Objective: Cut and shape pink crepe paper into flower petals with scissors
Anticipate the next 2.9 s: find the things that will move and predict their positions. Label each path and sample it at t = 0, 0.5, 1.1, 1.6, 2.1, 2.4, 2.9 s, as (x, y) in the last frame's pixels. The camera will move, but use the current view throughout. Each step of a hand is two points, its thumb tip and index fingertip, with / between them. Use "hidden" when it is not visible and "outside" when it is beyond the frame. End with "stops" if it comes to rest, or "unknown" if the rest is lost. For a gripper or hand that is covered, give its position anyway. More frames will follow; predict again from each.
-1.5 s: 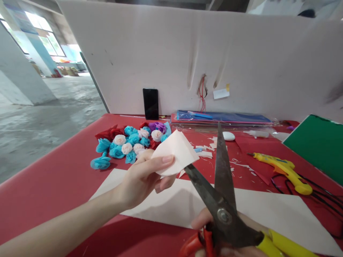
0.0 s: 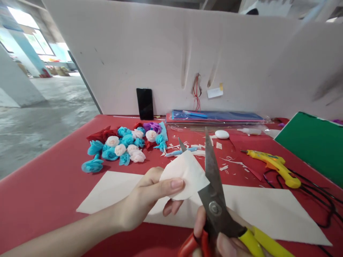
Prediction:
scissors with red and yellow handles: hidden hidden (242, 158) (230, 168) (232, 170) (234, 174) (233, 177)
folded pale pink crepe paper: (184, 176) (180, 171) (169, 169) (188, 209) (191, 208) (192, 213) (195, 207)
left hand: (184, 179)/(171, 217) (182, 173)/(169, 207) (174, 165)/(176, 182) (193, 208)/(189, 199) (197, 208)/(197, 210) (196, 214)/(191, 218) (204, 211)/(201, 237)

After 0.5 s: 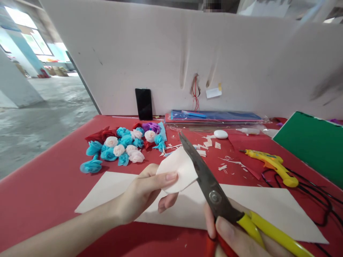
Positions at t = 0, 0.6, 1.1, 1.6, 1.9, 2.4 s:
scissors with red and yellow handles: hidden (239, 157) (227, 168) (230, 170) (231, 173) (230, 176)
folded pale pink crepe paper: (178, 171) (167, 169) (186, 209) (188, 208) (190, 213) (193, 207)
left hand: (180, 173)/(167, 207) (171, 165)/(174, 182) (191, 207)/(187, 199) (194, 208)/(195, 210) (194, 213)/(190, 218) (202, 211)/(199, 237)

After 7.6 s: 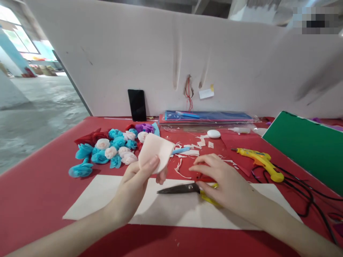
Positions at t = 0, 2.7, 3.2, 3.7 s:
folded pale pink crepe paper: (156, 153) (191, 213) stops
left hand: (160, 156)/(161, 183) (185, 207)/(202, 218) (172, 205)/(188, 223) (172, 203)/(188, 213)
right hand: (201, 182)/(191, 178) (185, 233)/(187, 246) (185, 234)/(189, 245) (184, 234)/(193, 256)

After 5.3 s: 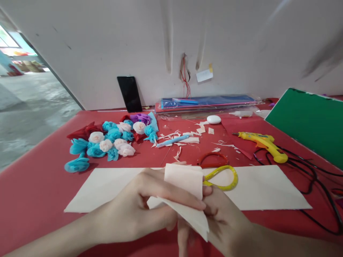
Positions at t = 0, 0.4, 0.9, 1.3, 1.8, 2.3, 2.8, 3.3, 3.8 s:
folded pale pink crepe paper: (182, 196) (181, 186) (179, 183) (178, 177) stops
left hand: (186, 210)/(214, 211) (190, 203)/(217, 197) (184, 202)/(208, 200) (192, 190)/(207, 194) (190, 187)/(199, 199) (187, 188)/(198, 204) (186, 186)/(203, 191) (189, 190)/(202, 191) (185, 194)/(202, 183)
right hand: (176, 210)/(172, 249) (175, 203)/(183, 239) (173, 202)/(163, 220) (175, 193)/(168, 213) (174, 208)/(169, 218) (173, 210)/(165, 215) (173, 205)/(168, 216) (173, 201)/(169, 220) (172, 197)/(169, 219)

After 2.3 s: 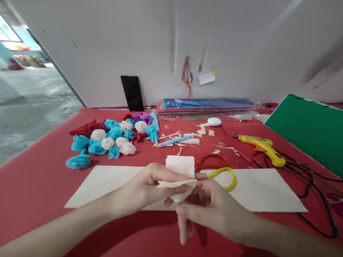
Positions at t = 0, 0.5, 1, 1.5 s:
left hand: (189, 187)/(199, 202) (188, 185)/(204, 190) (191, 189)/(204, 191) (187, 193)/(203, 182)
right hand: (175, 208)/(166, 212) (174, 203)/(169, 214) (175, 199)/(171, 217) (174, 195)/(170, 217)

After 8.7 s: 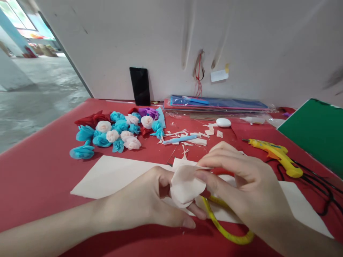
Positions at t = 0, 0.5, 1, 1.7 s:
left hand: (198, 230)/(210, 208) (197, 195)/(218, 200) (196, 195)/(215, 206) (195, 192)/(214, 205)

